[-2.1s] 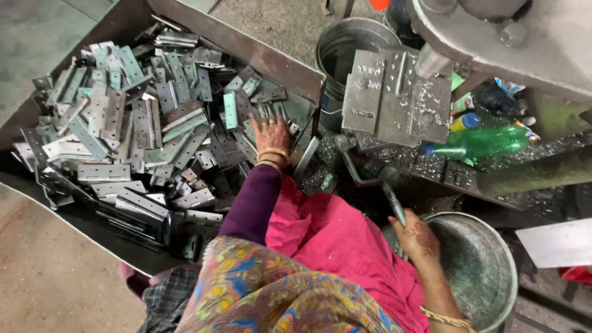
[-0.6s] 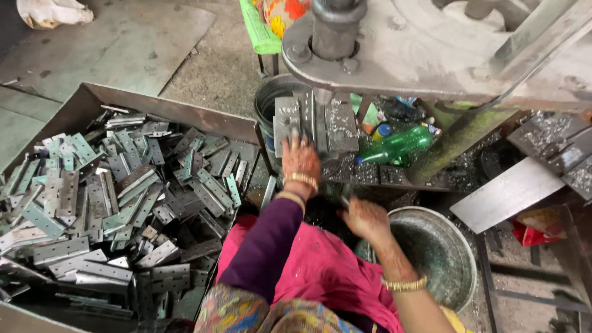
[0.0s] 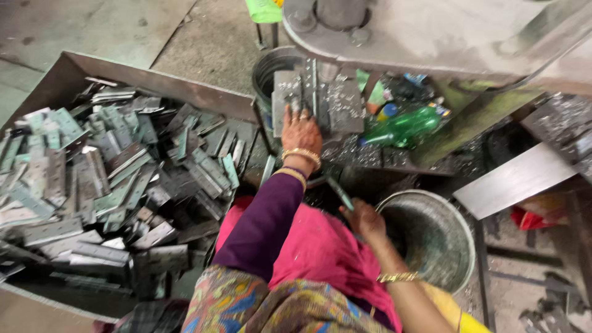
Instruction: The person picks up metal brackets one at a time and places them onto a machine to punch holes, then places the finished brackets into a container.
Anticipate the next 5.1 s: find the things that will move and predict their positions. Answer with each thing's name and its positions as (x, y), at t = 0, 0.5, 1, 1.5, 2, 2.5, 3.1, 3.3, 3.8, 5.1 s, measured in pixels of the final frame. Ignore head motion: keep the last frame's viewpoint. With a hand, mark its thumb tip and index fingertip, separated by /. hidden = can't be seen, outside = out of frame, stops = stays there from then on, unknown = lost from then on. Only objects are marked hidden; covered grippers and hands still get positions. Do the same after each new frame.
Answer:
bent metal lever handle: (330, 180) (330, 178) (326, 180) (325, 179) (316, 176) (328, 171) (331, 171) (323, 177) (331, 174) (330, 182)
first bunch of steel hinges: (303, 102) (306, 98) (298, 98) (298, 96) (302, 99) (302, 109) (302, 98) (296, 93) (299, 88) (312, 87)
left hand: (311, 123)/(307, 116) (315, 128)/(313, 122) (308, 115)/(305, 110) (306, 117)/(306, 107) (306, 115)/(304, 113) (313, 131)/(307, 123) (313, 121)/(309, 115) (312, 119)/(312, 103) (312, 121)/(308, 109) (227, 135)/(230, 121)
right hand: (339, 207)/(352, 207) (340, 204)/(353, 204) (338, 205)/(352, 201) (340, 203)/(351, 201) (323, 184)/(331, 185) (331, 182)/(343, 182) (345, 193)/(357, 191) (339, 209)/(351, 203) (344, 206)/(357, 203) (344, 210)/(356, 209)

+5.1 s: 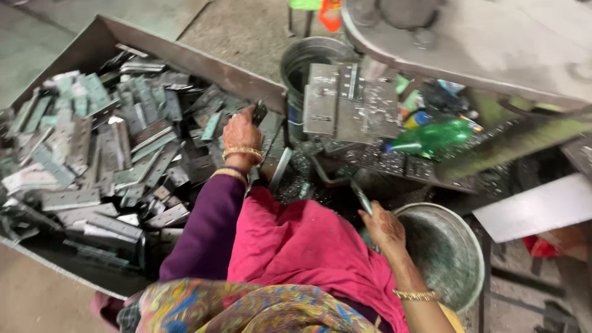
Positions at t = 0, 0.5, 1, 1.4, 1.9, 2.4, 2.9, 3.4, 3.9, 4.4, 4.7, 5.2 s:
second bunch of steel hinges: (256, 113) (333, 117) (336, 102) (336, 96) (333, 91) (323, 109) (352, 108) (346, 114) (345, 114) (337, 106) (337, 97) (337, 93)
left hand: (249, 122)/(254, 108) (342, 138)/(338, 127) (345, 127)/(339, 117) (342, 120)/(339, 114) (342, 115)/(338, 115) (333, 149)/(327, 126) (356, 127)/(351, 125) (349, 136)/(345, 120) (348, 137)/(338, 130) (341, 129)/(340, 115) (342, 114)/(340, 106) (344, 114)/(339, 108)
right hand: (360, 212)/(372, 213) (361, 200)/(375, 195) (366, 199)/(378, 198) (363, 212)/(377, 212) (367, 208)/(380, 206) (347, 198)/(362, 199) (345, 189)/(362, 190) (358, 190)/(372, 186) (354, 187)/(369, 184) (355, 217)/(367, 215) (357, 207)/(375, 201) (359, 210)/(374, 209)

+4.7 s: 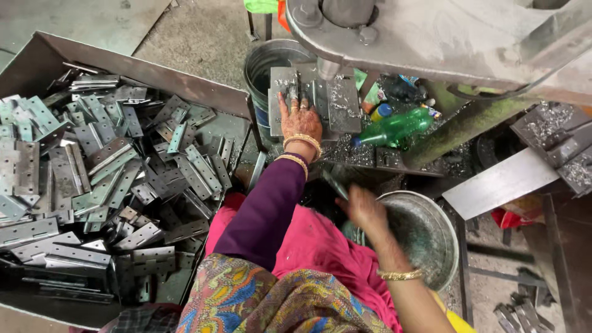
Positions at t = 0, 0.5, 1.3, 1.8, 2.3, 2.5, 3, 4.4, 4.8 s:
second bunch of steel hinges: (305, 95) (306, 92) (303, 78) (312, 88) (312, 88) (312, 88) (312, 88) hidden hidden
third bunch of steel hinges: hidden hidden hidden (192, 174) (196, 169) (195, 166) (227, 144) (306, 95) (304, 92)
left hand: (313, 112)/(311, 105) (315, 112)/(311, 107) (317, 105)/(311, 101) (227, 188)/(201, 174) (210, 179)/(205, 175) (201, 178)/(200, 175) (219, 151)/(213, 135) (313, 122)/(309, 113) (312, 115)/(307, 116)

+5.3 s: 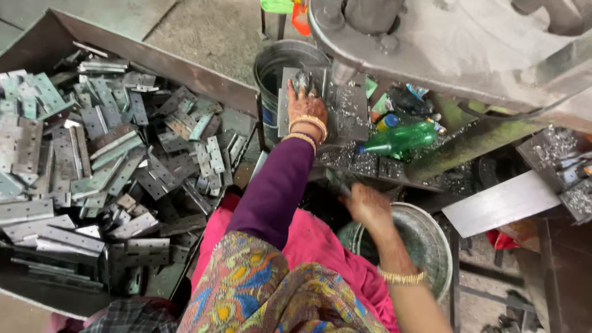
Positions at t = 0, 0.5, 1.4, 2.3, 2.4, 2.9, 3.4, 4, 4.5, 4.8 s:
third bunch of steel hinges: (311, 83) (311, 79) (313, 111) (313, 94) (313, 89) (313, 87) (326, 81) (326, 81) (326, 81) hidden
fourth bunch of steel hinges: hidden hidden hidden hidden hidden hidden (195, 125) (201, 121) (316, 114) (313, 101)
left hand: (321, 112)/(318, 106) (319, 108)/(317, 97) (321, 138)/(317, 134) (325, 114)/(319, 108) (324, 119)/(318, 120) (322, 115)/(317, 110) (280, 118)/(272, 102) (215, 132)/(211, 123) (326, 138)/(322, 122) (325, 124)/(319, 111)
right hand: (341, 206)/(355, 203) (336, 214)/(349, 206) (335, 191)/(350, 182) (342, 210)/(352, 205) (343, 207)/(355, 205) (347, 197)/(360, 194) (346, 207)/(357, 205) (345, 210)/(354, 204) (344, 209)/(356, 204) (346, 198)/(359, 194)

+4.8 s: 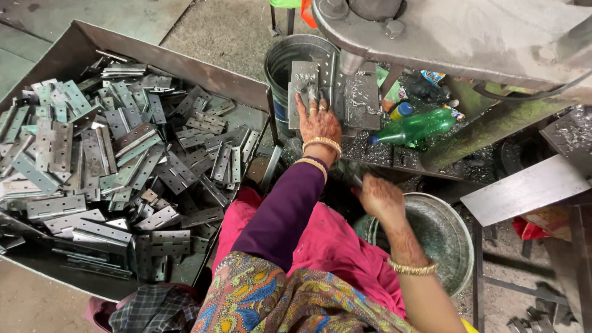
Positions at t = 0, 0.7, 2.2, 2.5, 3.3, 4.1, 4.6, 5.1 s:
fourth bunch of steel hinges: (320, 94) (319, 97) (317, 76) (316, 75) (331, 97) (322, 88) (321, 77) (321, 64)
left hand: (332, 117)/(327, 105) (329, 123)/(325, 119) (327, 101)/(325, 93) (328, 97)/(325, 88) (335, 112)/(330, 105) (331, 113)/(328, 106) (330, 101)/(326, 96) (332, 90)/(329, 81)
right hand: (354, 191)/(367, 187) (354, 195)/(366, 195) (349, 202)/(361, 198) (348, 200)/(360, 199) (343, 182)/(357, 177) (358, 186)/(371, 186) (355, 191)/(371, 188) (354, 193)/(366, 192)

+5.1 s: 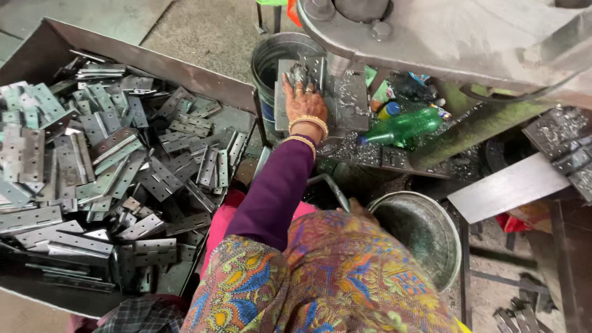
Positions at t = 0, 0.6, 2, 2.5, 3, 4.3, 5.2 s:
bent metal lever handle: (326, 178) (331, 175) (337, 180) (339, 176) (340, 178) (326, 182) (335, 181)
fourth bunch of steel hinges: (309, 76) (318, 88) (318, 88) hidden hidden hidden hidden
fifth bunch of steel hinges: hidden hidden (312, 121) (310, 104) (314, 103) (308, 79) (307, 123)
left hand: (319, 101)/(317, 92) (397, 284)/(402, 275) (322, 144)/(317, 133) (323, 129)/(316, 120) (324, 131)/(317, 122) (324, 108)/(319, 100) (319, 151)/(314, 137)
right hand: (342, 202)/(354, 201) (344, 196)/(360, 186) (343, 198)/(357, 190) (346, 194)/(359, 192) (342, 199)/(358, 194) (342, 212)/(352, 211) (340, 199)/(354, 192)

